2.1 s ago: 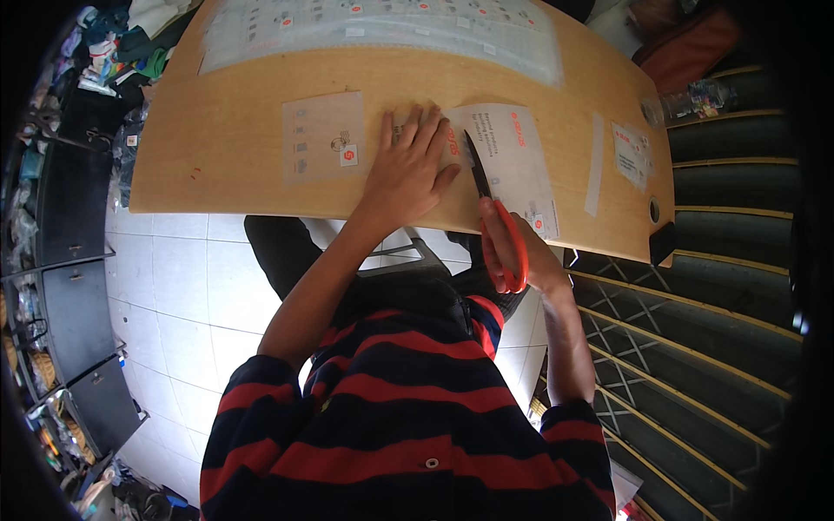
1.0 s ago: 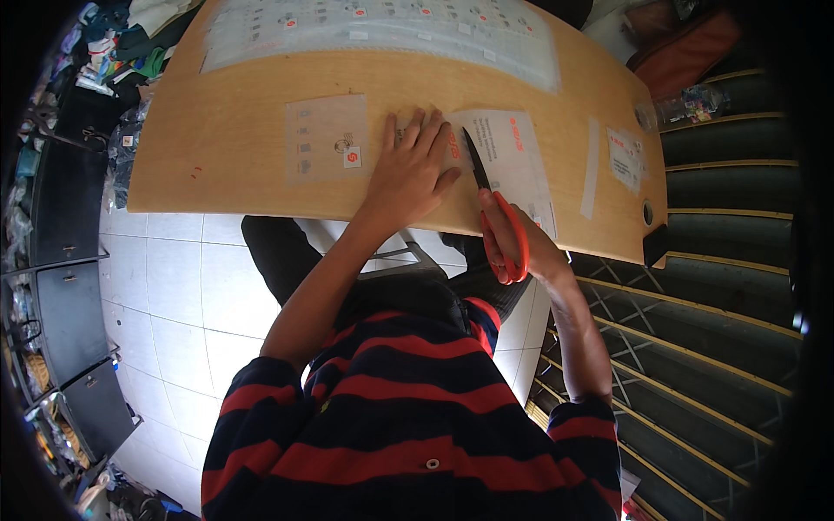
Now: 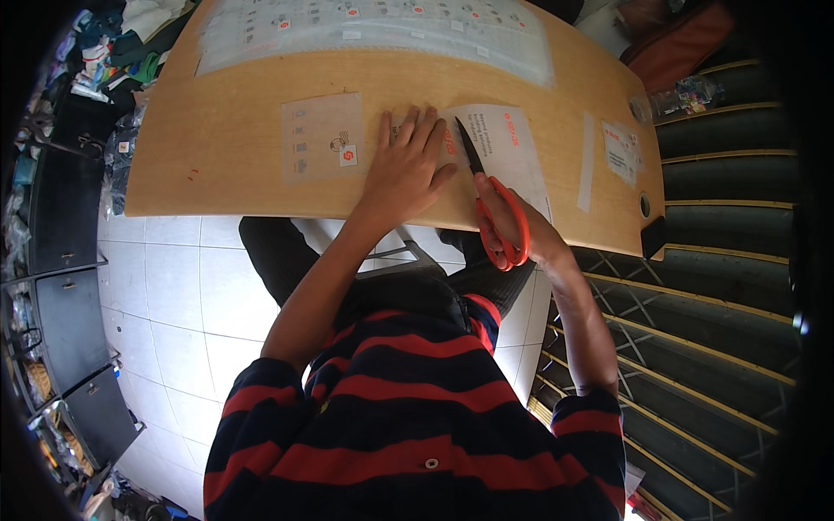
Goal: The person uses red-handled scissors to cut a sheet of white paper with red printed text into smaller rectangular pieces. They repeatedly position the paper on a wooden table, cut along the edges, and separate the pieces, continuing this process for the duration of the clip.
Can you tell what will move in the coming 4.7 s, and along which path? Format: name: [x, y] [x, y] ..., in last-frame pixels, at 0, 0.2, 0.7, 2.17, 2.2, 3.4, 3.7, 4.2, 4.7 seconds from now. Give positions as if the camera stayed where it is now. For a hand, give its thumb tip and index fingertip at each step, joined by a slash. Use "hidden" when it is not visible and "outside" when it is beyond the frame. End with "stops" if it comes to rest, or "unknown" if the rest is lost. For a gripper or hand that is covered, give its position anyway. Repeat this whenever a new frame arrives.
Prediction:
red-handled scissors: [487, 193] [487, 191] [489, 184] [518, 251] [516, 255] [521, 280] [517, 297] [518, 291] [537, 272]
translucent printed sheet with red logo and stamp: [507, 163] [507, 163] [507, 163] [507, 163] [507, 163] [507, 163] [507, 163] [507, 163] [464, 165]
small paper piece with icons and stamp: [322, 138] [322, 138] [322, 138] [322, 138] [319, 144] [523, 101] [635, 144] [632, 153] hidden
small paper piece with red logo and text: [437, 143] [437, 142] [439, 144] [341, 122] [326, 112] [549, 104] [638, 141] [632, 148] hidden
left hand: [453, 168]/[438, 122] [453, 168]/[439, 122] [454, 167]/[439, 122] [336, 175]/[354, 123] [322, 154]/[332, 101] [506, 100]/[546, 89] [611, 129]/[640, 128] [576, 164]/[593, 142] [445, 191]/[456, 159]
right hand: [478, 173]/[490, 228] [477, 174]/[492, 228] [484, 158]/[495, 226] [536, 256]/[507, 304] [536, 259]/[506, 305] [529, 287]/[503, 314] [529, 301]/[498, 332] [526, 300]/[501, 326] [555, 289]/[512, 312]

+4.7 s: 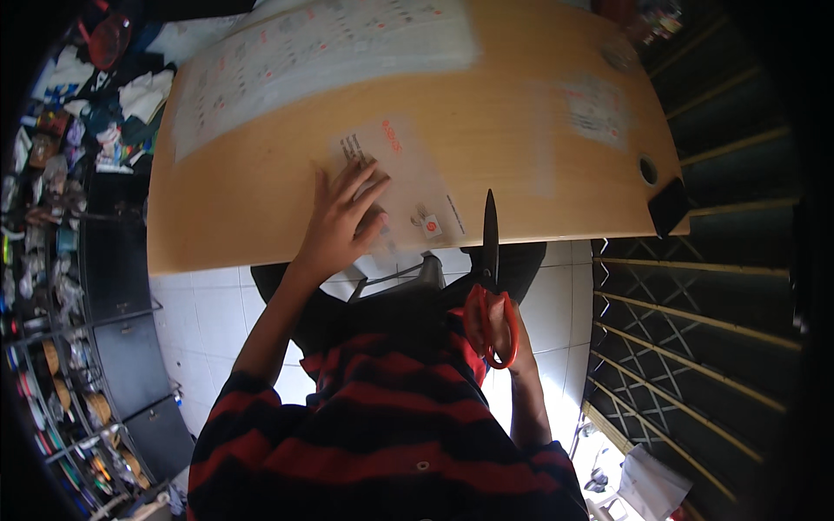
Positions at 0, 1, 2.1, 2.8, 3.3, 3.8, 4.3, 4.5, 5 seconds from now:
red-handled scissors: [490, 283] [448, 316] [441, 307] [446, 303] [446, 303] [437, 297] [442, 293] [442, 291] [434, 286]
translucent printed sheet with red logo and stamp: [388, 186] [348, 187] stops
left hand: [381, 215]/[384, 181] [389, 253]/[389, 224] [384, 257]/[394, 236] stops
right hand: [502, 301]/[474, 328] [448, 327]/[444, 352] [435, 318]/[447, 353] [440, 313]/[453, 351] [438, 315]/[449, 351] [432, 305]/[446, 346] [434, 298]/[455, 345] [434, 295]/[453, 345] [429, 286]/[451, 339]

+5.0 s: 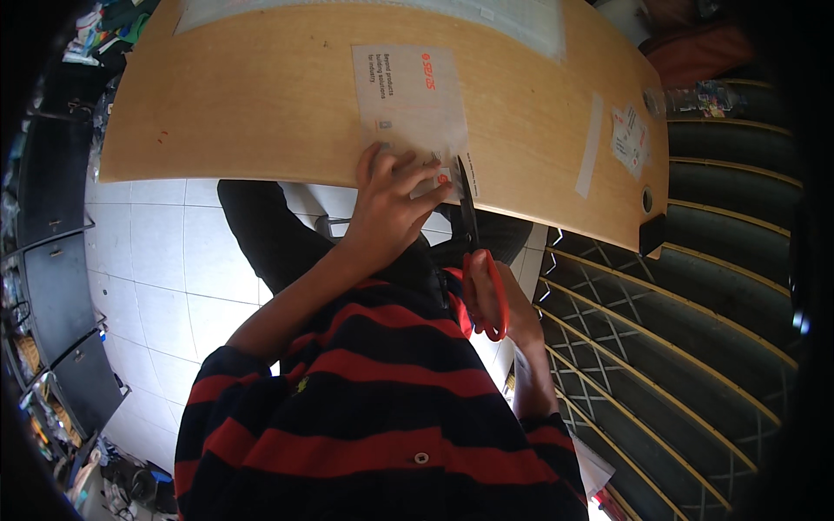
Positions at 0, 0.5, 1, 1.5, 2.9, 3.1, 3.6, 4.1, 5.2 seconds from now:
red-handled scissors: [474, 247] [469, 245] [467, 243] [463, 252] [445, 264] [445, 265] [438, 264] [441, 265] [463, 266]
translucent printed sheet with red logo and stamp: [412, 122] [413, 123] [412, 124] [413, 133] [375, 179] [377, 178] [376, 171] [377, 166] [403, 175]
left hand: [426, 203]/[449, 188] [422, 207]/[449, 192] [422, 210]/[449, 193] [416, 219]/[443, 206] [366, 205]/[373, 205] [366, 191]/[373, 192] [369, 191]/[370, 196] [371, 190]/[365, 196] [401, 209]/[397, 206]
right hand: [475, 247]/[475, 303] [470, 242]/[469, 305] [467, 242]/[468, 303] [462, 252]/[460, 309] [437, 276]/[441, 299] [438, 279]/[444, 302] [431, 283]/[434, 294] [425, 289]/[431, 294] [465, 302]/[437, 305]

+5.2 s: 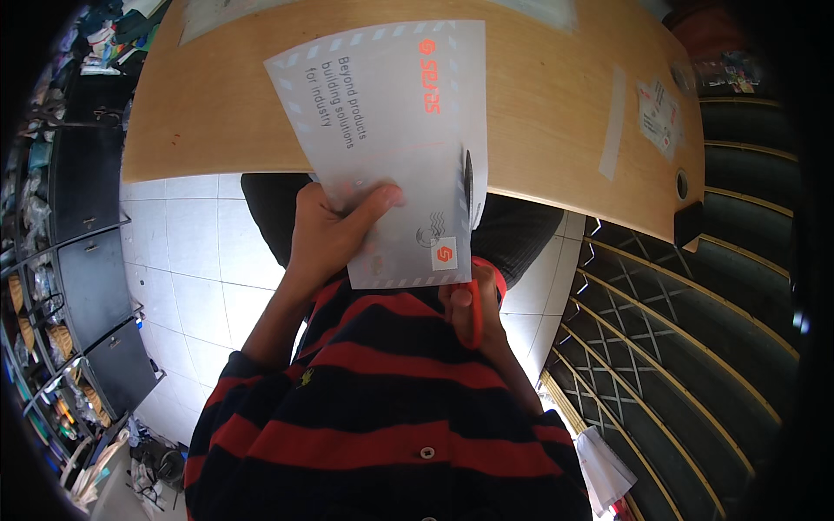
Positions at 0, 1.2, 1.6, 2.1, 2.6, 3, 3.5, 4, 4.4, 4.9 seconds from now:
red-handled scissors: [470, 254] [471, 253] [477, 246] [478, 240] [483, 242] [489, 237] [493, 236] [501, 229] [506, 226] [513, 217]
translucent printed sheet with red logo and stamp: [397, 159] [396, 167] [406, 171] [405, 179] [410, 192] [411, 191] [415, 210] [419, 217] [418, 213] [423, 226]
left hand: [395, 195]/[394, 192] [389, 197]/[393, 205] [398, 199]/[401, 204] [397, 209]/[398, 214] [405, 226]/[406, 225] [409, 229]/[411, 219] [409, 244]/[412, 239] [414, 260]/[418, 244] [414, 257]/[418, 244] [422, 262]/[424, 253]
right hand: [463, 293]/[448, 295] [446, 288]/[446, 281] [452, 267]/[445, 267] [458, 262]/[450, 263] [470, 284]/[459, 266] [477, 281]/[461, 256] [480, 280]/[464, 257] [487, 276]/[478, 261] [502, 267]/[482, 254] [509, 260]/[477, 249]

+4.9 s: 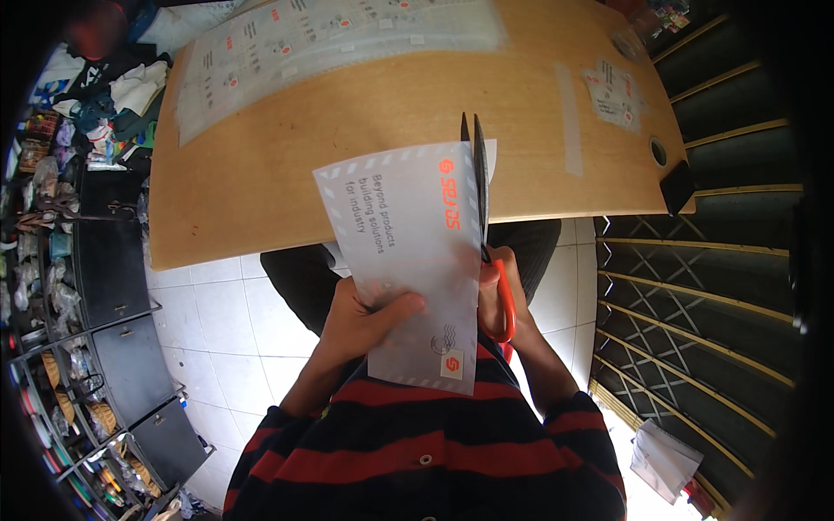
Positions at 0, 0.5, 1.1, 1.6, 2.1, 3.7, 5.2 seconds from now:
red-handled scissors: [485, 241] [460, 160] [510, 200] [507, 168] [533, 160] [465, 252] [454, 239]
translucent printed sheet with red logo and stamp: [412, 268] [397, 187] [325, 161] [298, 165] [287, 164] [407, 137] [405, 149]
narrow paper offcut strip: hidden [452, 102] [444, 173] [459, 169] [487, 158] [561, 127] [561, 127]
left hand: [417, 298]/[419, 291] [397, 213]/[403, 215] [321, 178]/[326, 179] [301, 177]/[305, 171] [289, 174]/[294, 165] [398, 138]/[397, 140] [396, 150]/[392, 149]
right hand: [480, 278]/[467, 277] [465, 157]/[463, 219] [532, 212]/[492, 251] [504, 166]/[492, 203] [529, 158]/[516, 186] [458, 263]/[468, 282] [440, 255]/[456, 274]

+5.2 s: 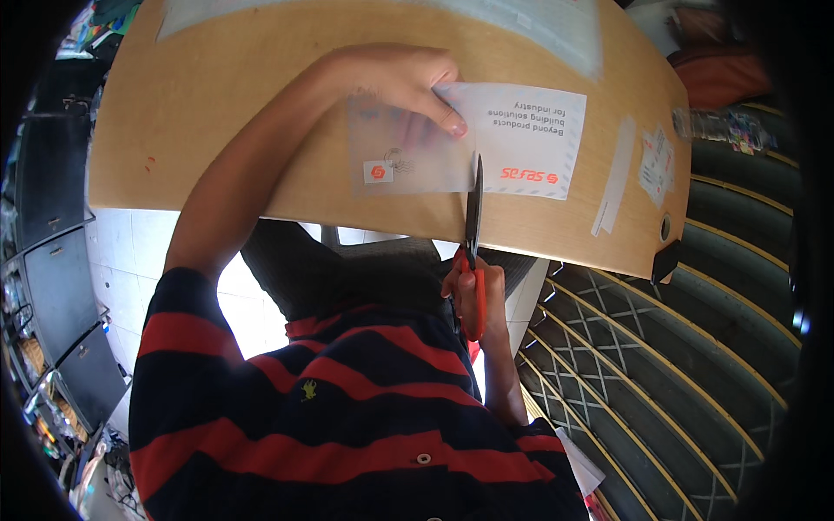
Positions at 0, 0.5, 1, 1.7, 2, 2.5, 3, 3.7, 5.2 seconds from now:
translucent printed sheet with red logo and stamp: [465, 138] [465, 139] [460, 147] [461, 161] [463, 163] [462, 167] [456, 174] [446, 179] [448, 182]
left hand: [458, 136]/[445, 128] [459, 137]/[446, 129] [458, 146]/[445, 133] [455, 157]/[442, 144] [461, 165]/[445, 150] [459, 167]/[445, 152] [459, 173]/[446, 159] [454, 190]/[437, 159] [457, 169]/[440, 158]
right hand: [459, 271]/[455, 281] [463, 273]/[460, 285] [459, 270]/[458, 283] [448, 273]/[457, 280] [435, 267]/[451, 279] [435, 268]/[452, 281] [437, 270]/[451, 278] [436, 267]/[448, 281] [464, 270]/[454, 288]

